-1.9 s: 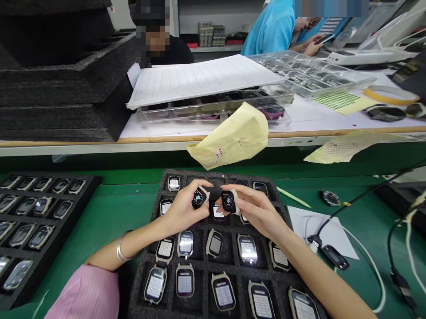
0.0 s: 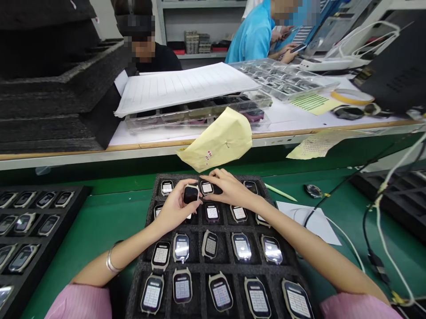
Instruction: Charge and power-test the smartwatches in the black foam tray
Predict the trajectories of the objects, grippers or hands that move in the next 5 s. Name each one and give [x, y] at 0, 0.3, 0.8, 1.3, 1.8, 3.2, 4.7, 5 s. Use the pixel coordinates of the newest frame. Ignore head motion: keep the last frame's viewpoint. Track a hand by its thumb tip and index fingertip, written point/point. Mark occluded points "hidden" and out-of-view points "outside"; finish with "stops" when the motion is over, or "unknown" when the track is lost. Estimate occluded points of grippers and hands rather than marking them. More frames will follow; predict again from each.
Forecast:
beige smartwatch: [191, 193] [193, 200] [196, 209] [191, 205] [190, 205] [192, 206] [194, 199] [195, 200]
purple smartwatch: hidden [231, 188] [234, 189] [215, 196] [222, 207] [221, 207] [223, 199] [224, 199]
left hand: [201, 201]/[197, 182] [201, 206]/[202, 190] [202, 214]/[206, 195] [202, 207]/[201, 186] [201, 207]/[200, 189] [201, 209]/[202, 195] [196, 197]/[199, 187] [196, 201]/[201, 187]
right hand: [207, 197]/[202, 179] [228, 186]/[229, 184] [222, 190]/[225, 189] [216, 201]/[209, 182] [225, 205]/[213, 191] [222, 211]/[214, 194] [225, 200]/[216, 183] [224, 200]/[216, 181]

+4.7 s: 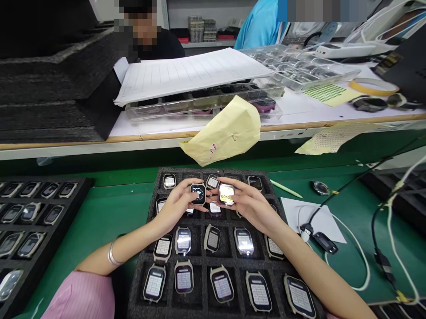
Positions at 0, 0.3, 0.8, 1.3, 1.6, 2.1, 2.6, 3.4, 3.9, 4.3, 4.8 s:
purple smartwatch: [227, 194] [228, 194] [228, 195] [237, 184] stops
beige smartwatch: [255, 183] [255, 183] [255, 183] [255, 183] [255, 183] [264, 177] [227, 193] [240, 209] [253, 215] [264, 223] [248, 202]
right hand: [230, 195]/[220, 178] [229, 195]/[220, 176] [224, 199]/[220, 176] [233, 192]/[229, 177] [246, 181]/[245, 176] [261, 173]/[257, 172] [233, 194]/[222, 178] [249, 209]/[232, 193] [260, 221]/[232, 198] [261, 225]/[233, 201] [255, 202]/[241, 184]

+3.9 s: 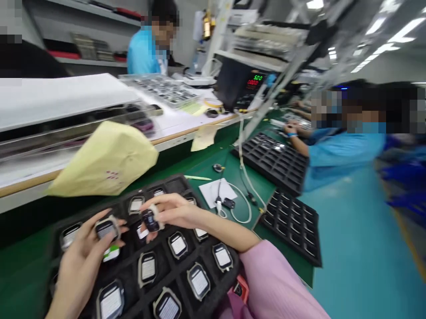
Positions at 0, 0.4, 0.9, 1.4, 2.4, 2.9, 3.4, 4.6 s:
beige smartwatch: [151, 219] [159, 220] [153, 206] [143, 208] [144, 207] [143, 212] [145, 213] [146, 213]
right hand: [160, 219]/[140, 210] [163, 222]/[142, 212] [158, 204]/[145, 193] [148, 205]/[133, 194] [143, 207]/[137, 196] [144, 213]/[136, 199] [138, 217]/[138, 204] [143, 210]/[136, 201]

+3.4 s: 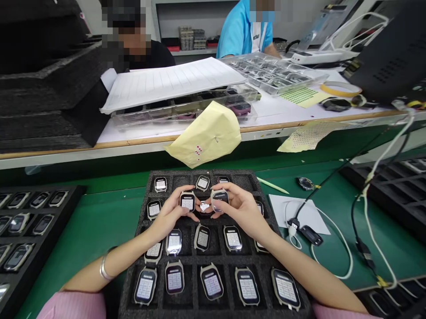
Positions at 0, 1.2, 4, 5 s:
beige smartwatch: [188, 202] [188, 203] [117, 285] [185, 226]
beige smartwatch: [220, 199] [219, 200] [261, 224] [232, 228]
left hand: [188, 209]/[195, 187] [192, 204]/[196, 188] outside/[134, 224] [194, 233]/[196, 193]
right hand: [213, 200]/[213, 188] [217, 196]/[211, 185] [259, 238]/[253, 197] [230, 242]/[226, 202]

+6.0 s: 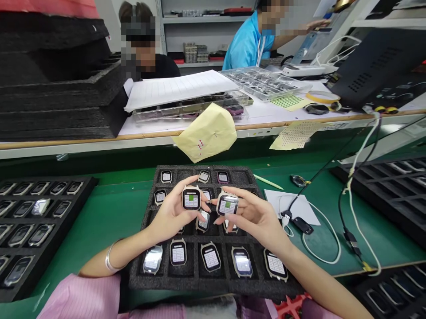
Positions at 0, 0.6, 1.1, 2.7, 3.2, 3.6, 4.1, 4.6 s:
beige smartwatch: [191, 198] [194, 199] [193, 201] [185, 175] stops
beige smartwatch: [204, 176] [204, 176] [204, 176] [204, 176] [203, 181] [202, 187] [201, 196] [194, 194]
purple smartwatch: [223, 177] [223, 177] [223, 177] [223, 177] [235, 182] [252, 190] [240, 193] [232, 201]
beige smartwatch: [228, 205] [230, 204] [233, 207] [243, 176] hidden hidden hidden [244, 177]
left hand: [202, 209]/[201, 176] [206, 212]/[201, 175] [203, 212]/[201, 178] [187, 180]/[189, 172] outside unknown
right hand: [227, 215]/[222, 188] [230, 215]/[225, 189] [233, 204]/[224, 191] [230, 181]/[225, 172] unknown

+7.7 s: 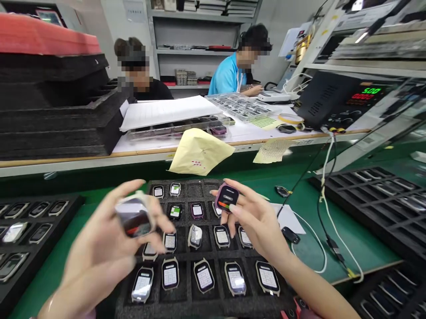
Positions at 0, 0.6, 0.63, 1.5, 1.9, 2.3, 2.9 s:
beige smartwatch: [135, 217] [172, 214] [173, 214] [176, 215] [177, 218] [179, 215] [192, 187]
purple smartwatch: [227, 198] [217, 211] [217, 212] [213, 216] [216, 222] [213, 220] [216, 184]
left hand: [150, 236]/[152, 185] [186, 221]/[182, 193] [186, 220]/[183, 193] [188, 226]/[185, 193] [187, 219]/[187, 199] [191, 225]/[189, 197] [200, 199]/[196, 179]
right hand: [233, 204]/[228, 180] [220, 218]/[214, 193] [221, 217]/[213, 194] [216, 225]/[208, 198] [218, 216]/[209, 204] [214, 231]/[207, 202] [215, 192]/[212, 179]

